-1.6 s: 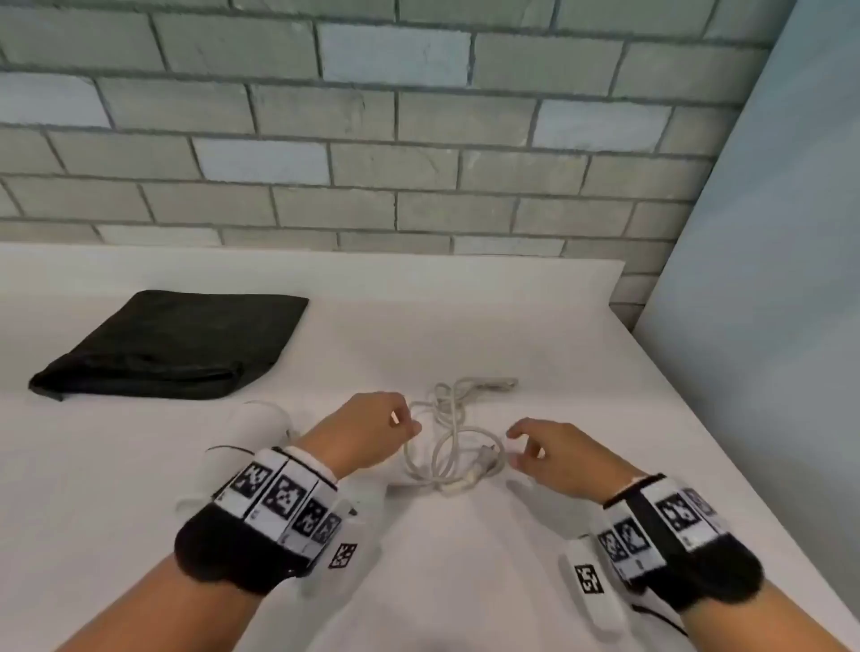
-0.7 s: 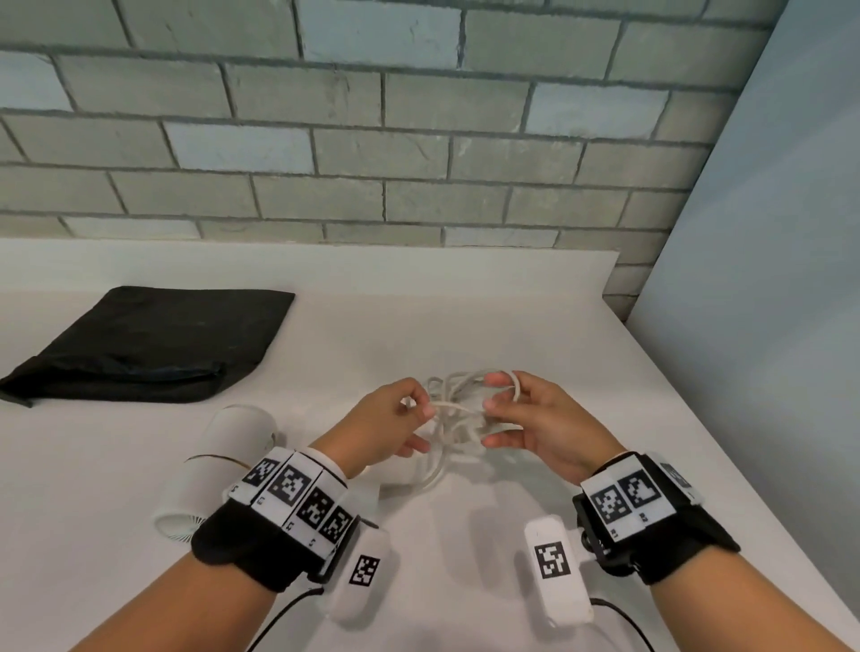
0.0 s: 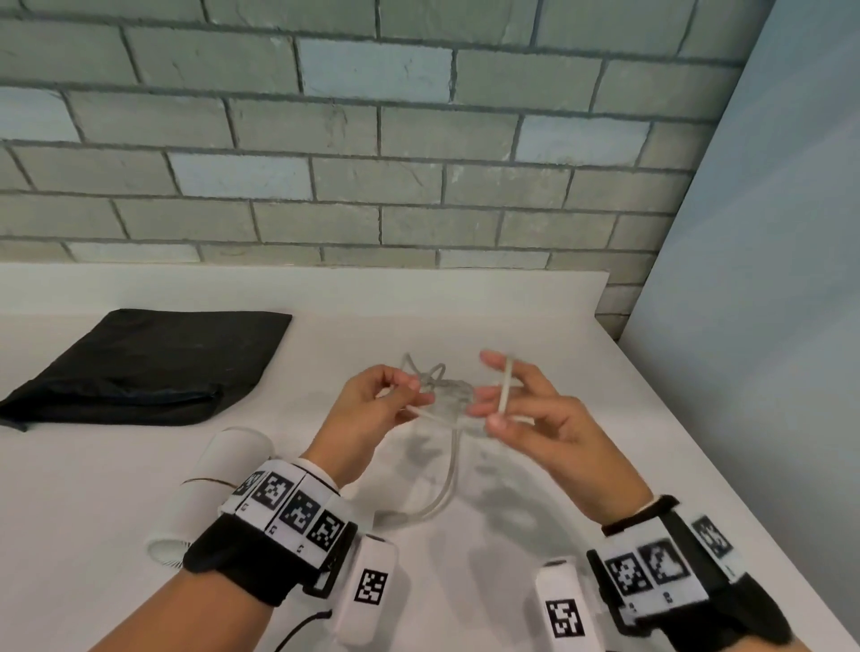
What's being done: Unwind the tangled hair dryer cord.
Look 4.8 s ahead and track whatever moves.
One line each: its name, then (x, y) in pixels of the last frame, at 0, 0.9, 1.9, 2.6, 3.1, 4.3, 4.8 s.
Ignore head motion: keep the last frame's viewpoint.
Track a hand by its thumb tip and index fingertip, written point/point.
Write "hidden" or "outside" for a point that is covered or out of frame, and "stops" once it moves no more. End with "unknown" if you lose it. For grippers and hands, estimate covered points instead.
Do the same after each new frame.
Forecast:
white hair dryer with cord: (218, 487) (286, 540) (306, 555) (312, 562) (316, 536) (321, 541) (315, 544)
left hand: (416, 379)/(419, 382) (358, 269)/(367, 254) (455, 293)/(446, 301) (424, 280)/(425, 301) (368, 272)/(382, 289) (428, 272)/(417, 288) (363, 266)/(376, 285)
right hand: (482, 423)/(469, 408) (473, 309)/(458, 319) (476, 275)/(461, 307) (483, 290)/(480, 298) (587, 268)/(589, 288) (505, 246)/(489, 263) (679, 217)/(659, 221)

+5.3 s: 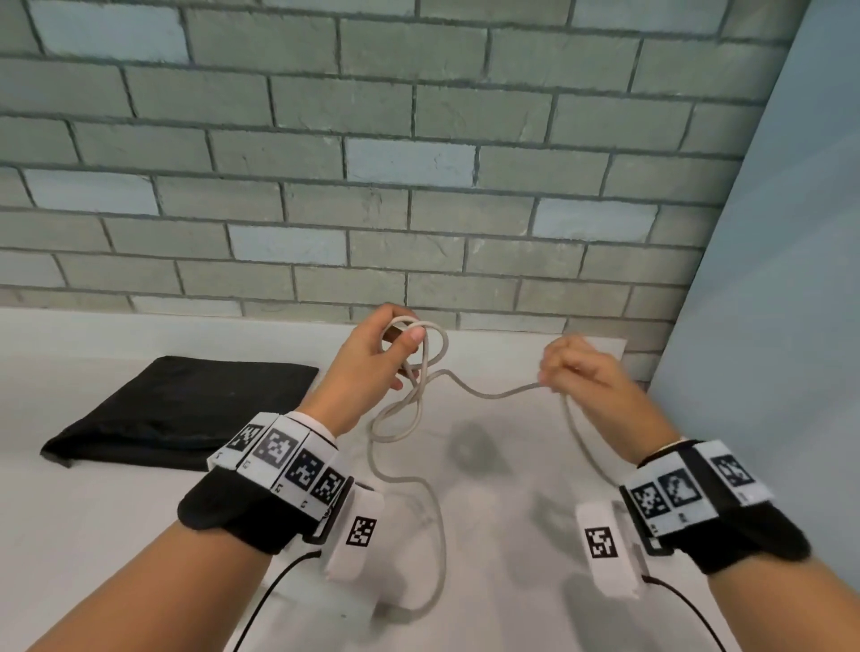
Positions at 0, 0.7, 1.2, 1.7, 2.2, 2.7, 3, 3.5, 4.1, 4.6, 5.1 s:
white hair dryer with cord: (327, 598) (329, 615) (328, 601) (330, 600) (338, 569) (337, 527) (312, 549) (334, 534) (338, 533) (326, 540) (349, 524)
left hand: (420, 321)/(423, 327) (460, 408)/(456, 411) (422, 352)/(432, 374) (452, 353)/(439, 378) (402, 383)/(406, 373) (422, 414)/(403, 402) (425, 423)/(430, 423) (391, 371)/(404, 388) (410, 396)/(432, 404) (383, 394)/(414, 387) (395, 387)/(414, 389)
right hand: (528, 377)/(541, 386) (494, 378)/(498, 372) (505, 410)/(502, 406) (482, 381)/(482, 386) (581, 346)/(573, 323) (587, 286)/(565, 300) (591, 241)/(580, 227) (546, 392)/(481, 419) (472, 399)/(462, 404) (537, 384)/(523, 389) (493, 420)/(486, 409)

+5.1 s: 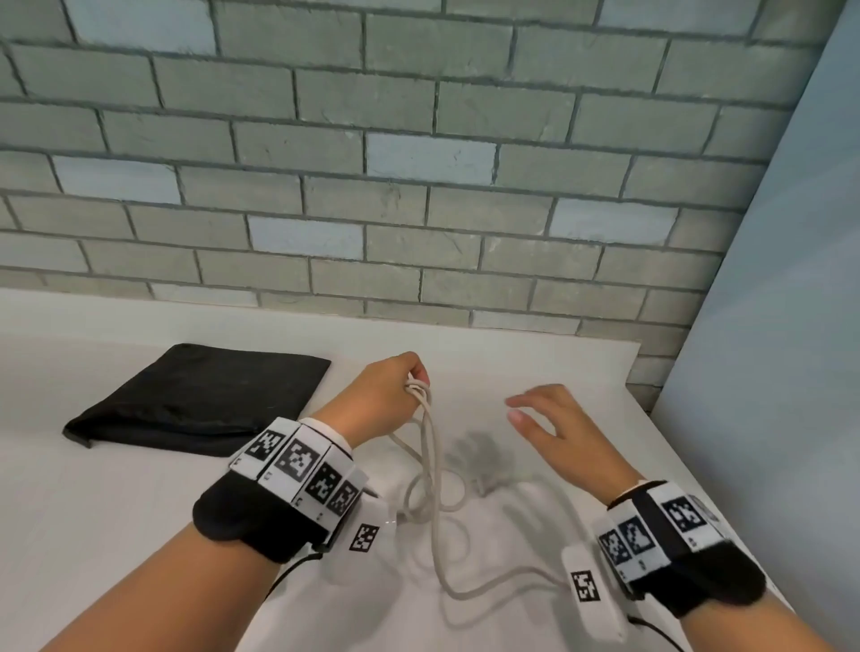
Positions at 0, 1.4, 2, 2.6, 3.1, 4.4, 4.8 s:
white hair dryer with cord: (363, 514) (336, 572) (329, 541) (351, 523) (348, 543) (338, 565) (344, 523)
left hand: (412, 381)/(430, 383) (456, 380)/(472, 391) (437, 348)/(441, 365) (314, 321)/(312, 323) (353, 388)/(349, 400) (439, 332)/(455, 344) (411, 401)/(421, 413)
right hand: (507, 417)/(500, 406) (511, 361)/(508, 386) (520, 384)/(539, 398) (581, 385)/(575, 403) (576, 351)/(538, 385) (564, 354)/(558, 385) (601, 276)/(586, 266)

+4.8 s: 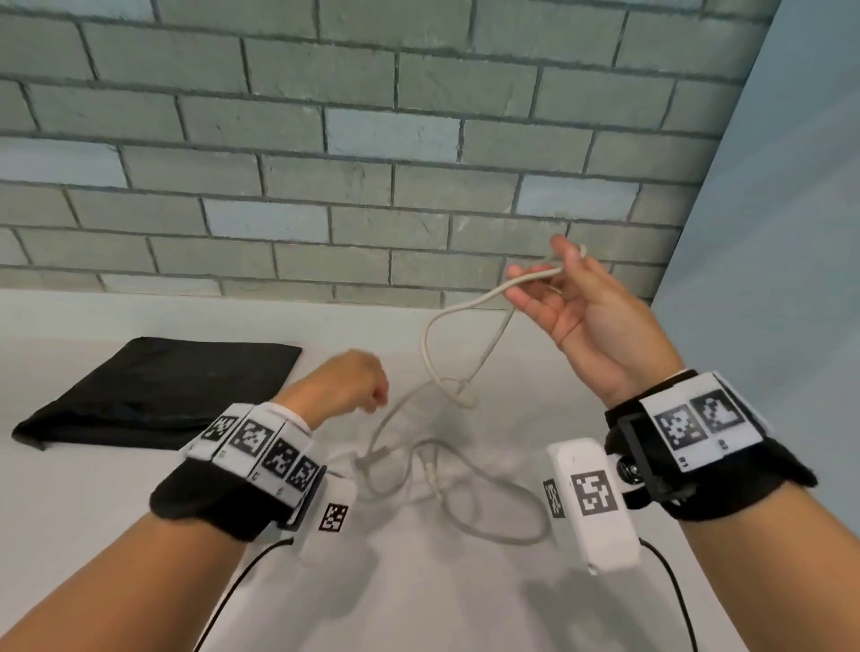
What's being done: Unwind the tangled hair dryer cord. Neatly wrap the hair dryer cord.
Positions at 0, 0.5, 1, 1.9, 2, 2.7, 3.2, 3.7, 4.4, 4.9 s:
white hair dryer with cord: (316, 504) (324, 504) (345, 503) (352, 496) (352, 500) (346, 498) (364, 496) (367, 502) (380, 486) (390, 493)
left hand: (381, 382)/(393, 393) (411, 473)/(407, 479) (356, 331)/(361, 363) (365, 328)/(392, 344) (367, 329)/(397, 335) (361, 291)/(360, 326) (367, 291)/(424, 292) (340, 290)/(394, 280) (406, 304)/(445, 339) (409, 326)/(469, 323)
right hand: (561, 248)/(547, 238) (559, 283)/(571, 275) (517, 399)/(514, 411) (490, 438)/(516, 374) (480, 454)/(498, 394) (494, 419)/(500, 395) (397, 353)/(378, 347) (405, 432)/(398, 434) (433, 313)/(425, 303) (413, 344)/(386, 339)

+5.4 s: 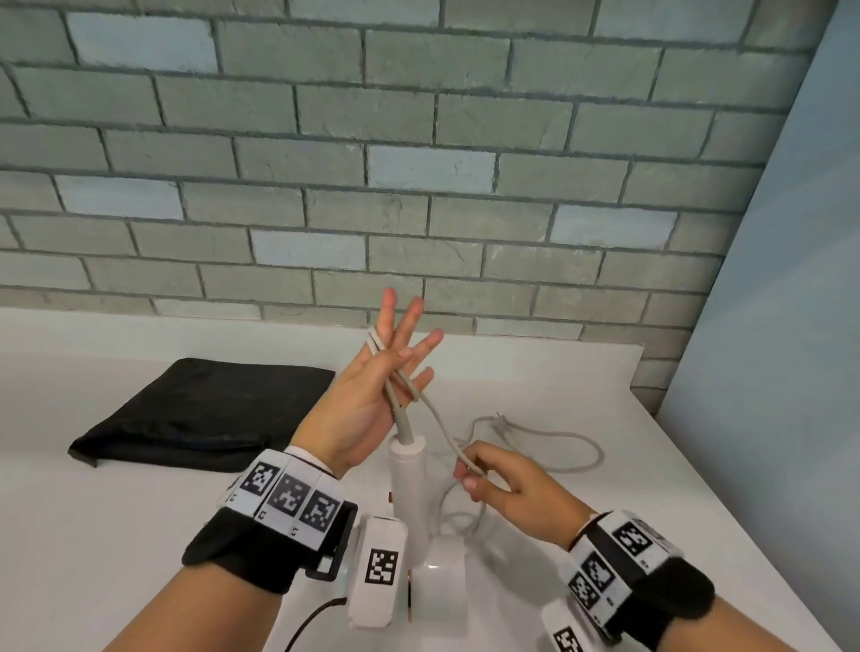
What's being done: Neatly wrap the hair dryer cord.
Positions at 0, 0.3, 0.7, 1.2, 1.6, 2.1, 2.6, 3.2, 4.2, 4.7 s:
white hair dryer with cord: (421, 540) (389, 511) (417, 524) (429, 557) (389, 525) (388, 543) (377, 549) (405, 550) (394, 559) (391, 553)
left hand: (410, 343)/(398, 281) (420, 343)/(404, 280) (466, 362)/(500, 410) (442, 358)/(495, 347) (353, 312)/(380, 284) (382, 318)/(375, 273) (435, 345)/(480, 353) (444, 375)/(448, 407) (440, 330)/(454, 426) (431, 386)/(440, 393)
right hand: (460, 479)/(453, 478) (479, 482)/(455, 472) (493, 330)/(477, 316) (447, 425)/(439, 396) (517, 439)/(510, 469) (452, 509)/(441, 504) (478, 339)/(504, 337) (430, 353)/(413, 375) (433, 393)/(427, 333) (447, 384)/(437, 366)

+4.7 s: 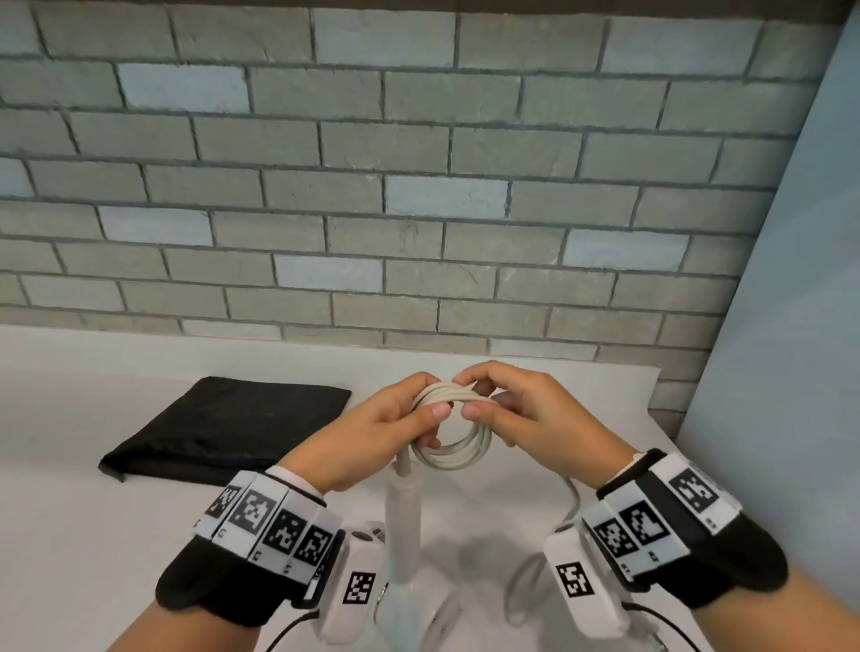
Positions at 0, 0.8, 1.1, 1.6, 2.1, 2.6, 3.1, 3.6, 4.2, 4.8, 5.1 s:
white hair dryer with cord: (407, 571) (423, 571) (432, 577) (438, 572) (428, 543) (422, 514) (406, 499) (415, 534) (431, 546) (435, 554) (432, 541)
left hand: (447, 407)/(455, 414) (446, 386)/(453, 410) (450, 381)/(464, 402) (473, 384)/(475, 406) (433, 354)/(435, 374) (418, 346)/(419, 366) (386, 335)/(392, 352) (413, 351)/(419, 377) (418, 359)/(433, 387) (433, 363)/(448, 379) (425, 357)/(439, 376)
right hand: (461, 405)/(452, 387) (475, 405)/(458, 392) (483, 393)/(457, 389) (472, 437)/(473, 409) (533, 407)/(538, 412) (564, 422)/(558, 425) (611, 410)/(628, 437) (482, 410)/(473, 412) (458, 394)/(461, 372) (445, 411)/(456, 368) (472, 423)/(471, 430)

